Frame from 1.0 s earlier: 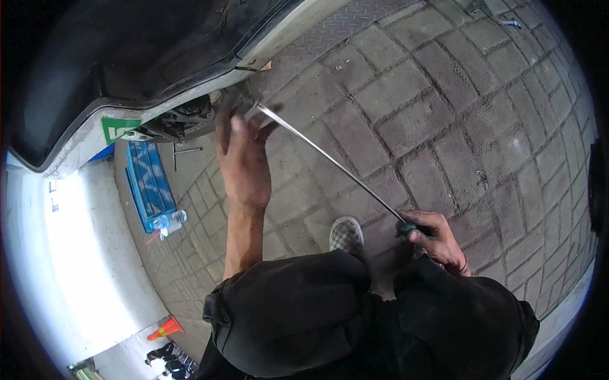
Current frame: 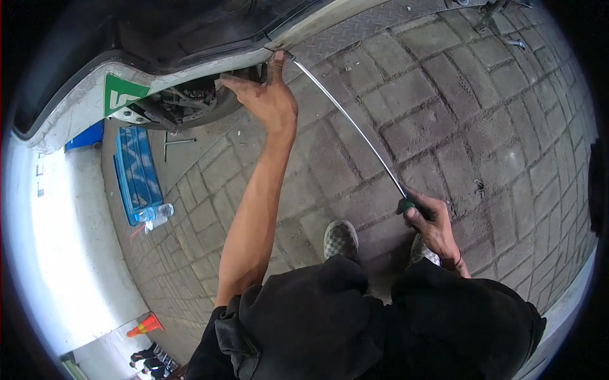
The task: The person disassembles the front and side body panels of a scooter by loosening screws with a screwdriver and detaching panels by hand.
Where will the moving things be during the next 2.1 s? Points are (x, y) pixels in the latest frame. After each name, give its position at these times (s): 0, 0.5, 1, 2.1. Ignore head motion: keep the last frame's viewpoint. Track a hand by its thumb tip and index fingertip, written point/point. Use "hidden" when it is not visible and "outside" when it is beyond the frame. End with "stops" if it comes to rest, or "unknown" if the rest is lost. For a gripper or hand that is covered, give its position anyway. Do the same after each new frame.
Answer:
long screwdriver with green handle: (365, 139) (362, 135) (353, 145) (358, 148)
left hand: (285, 51)/(221, 65) (285, 52)/(221, 71) (282, 53)/(223, 74) (333, 97)/(338, 97)
right hand: (406, 210)/(402, 191) (404, 203)/(399, 184) (383, 186)/(377, 201) (402, 254)/(422, 218)

